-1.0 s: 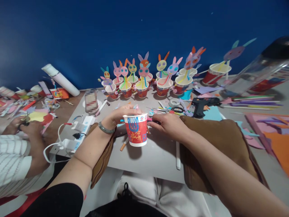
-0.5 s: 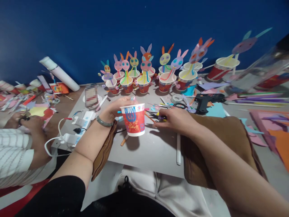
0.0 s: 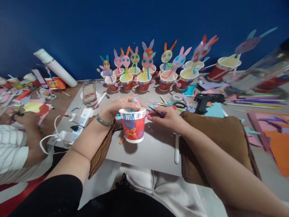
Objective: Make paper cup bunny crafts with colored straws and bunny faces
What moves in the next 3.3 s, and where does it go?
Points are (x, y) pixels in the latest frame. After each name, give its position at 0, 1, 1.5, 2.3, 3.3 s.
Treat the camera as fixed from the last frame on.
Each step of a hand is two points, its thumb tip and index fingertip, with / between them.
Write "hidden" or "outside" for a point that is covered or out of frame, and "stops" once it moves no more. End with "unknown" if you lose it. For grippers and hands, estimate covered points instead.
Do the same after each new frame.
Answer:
red paper cup with colored straws: (133, 125) (143, 138) (141, 144) (142, 142) (145, 139)
black thread snips: (157, 112) (163, 104) (163, 104) (162, 105) (161, 106)
left hand: (144, 107)/(140, 113) (152, 125)/(147, 124) (152, 131)/(144, 132) (152, 130)/(146, 132) (152, 128)/(144, 128)
right hand: (146, 117)/(147, 118) (151, 109)/(155, 113) (152, 109)/(153, 113) (149, 110)/(153, 114) (149, 110)/(154, 115)

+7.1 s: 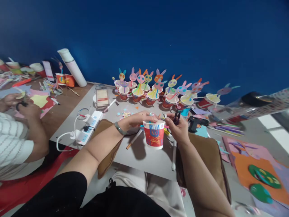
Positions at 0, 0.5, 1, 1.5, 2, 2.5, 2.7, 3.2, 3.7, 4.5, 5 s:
red paper cup with colored straws: (154, 134) (154, 134) (155, 135) (159, 144) (161, 142) (162, 138) (161, 139) (161, 139) (162, 136) (161, 139) (160, 139)
black thread snips: (177, 117) (173, 124) (173, 126) (180, 125) (176, 123) (180, 121) (178, 122) (179, 120) (178, 121) (175, 123) (173, 122)
right hand: (164, 117)/(165, 116) (162, 125)/(161, 122) (162, 127)/(160, 123) (169, 127)/(167, 129) (165, 124)/(166, 127) (172, 121)/(169, 124) (167, 124)/(164, 121) (167, 124)/(165, 124) (166, 123)/(164, 124) (163, 127)/(162, 127) (162, 125)/(162, 127)

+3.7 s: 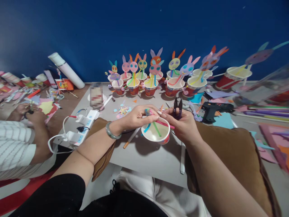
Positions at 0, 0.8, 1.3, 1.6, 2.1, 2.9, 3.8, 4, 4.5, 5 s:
black thread snips: (177, 109) (174, 112) (171, 112) (172, 109) (174, 109) (170, 111) (161, 112) (160, 111) stops
left hand: (159, 117)/(159, 121) (162, 122)/(154, 124) (161, 122)/(154, 124) (161, 120)/(156, 122) (162, 121)/(155, 124) (163, 126)/(152, 125) (159, 116)/(155, 121) (159, 116)/(155, 120) (161, 118)/(155, 122) (160, 117)/(152, 122)

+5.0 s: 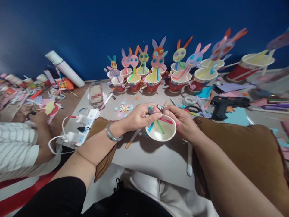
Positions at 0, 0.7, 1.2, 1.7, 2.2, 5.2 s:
red paper cup with colored straws: (161, 128) (158, 128) (158, 128) (154, 130) (155, 137) (154, 103)
black thread snips: (161, 108) (160, 108) (161, 108) (169, 126) (170, 130) (170, 130)
left hand: (164, 116)/(156, 121) (164, 115)/(156, 120) (163, 115)/(157, 120) (158, 113)/(154, 118) (165, 124)/(157, 126) unknown
right hand: (162, 110)/(165, 118) (162, 110)/(163, 120) (163, 109)/(164, 118) (162, 128)/(167, 127) (162, 116)/(161, 115) (169, 118)/(170, 125)

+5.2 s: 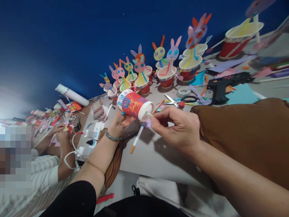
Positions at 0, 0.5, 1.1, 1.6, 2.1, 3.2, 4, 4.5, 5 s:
right hand: (152, 116)/(154, 122) (153, 117)/(156, 122) (150, 113)/(151, 117) (146, 111)/(153, 118) (152, 114)/(149, 114) (154, 116)/(149, 117) (152, 112)/(150, 113) (152, 112)/(151, 114) (149, 109)/(152, 115)

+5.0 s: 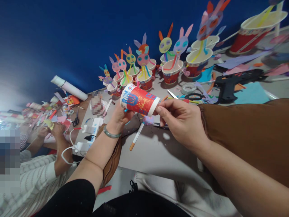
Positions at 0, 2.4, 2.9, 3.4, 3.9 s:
red paper cup with colored straws: (140, 101) (140, 98) (147, 109) (150, 112) (152, 110)
right hand: (153, 105)/(156, 112) (152, 105)/(159, 97) (150, 117)/(150, 103) (147, 120)/(147, 108) (149, 120)/(153, 111)

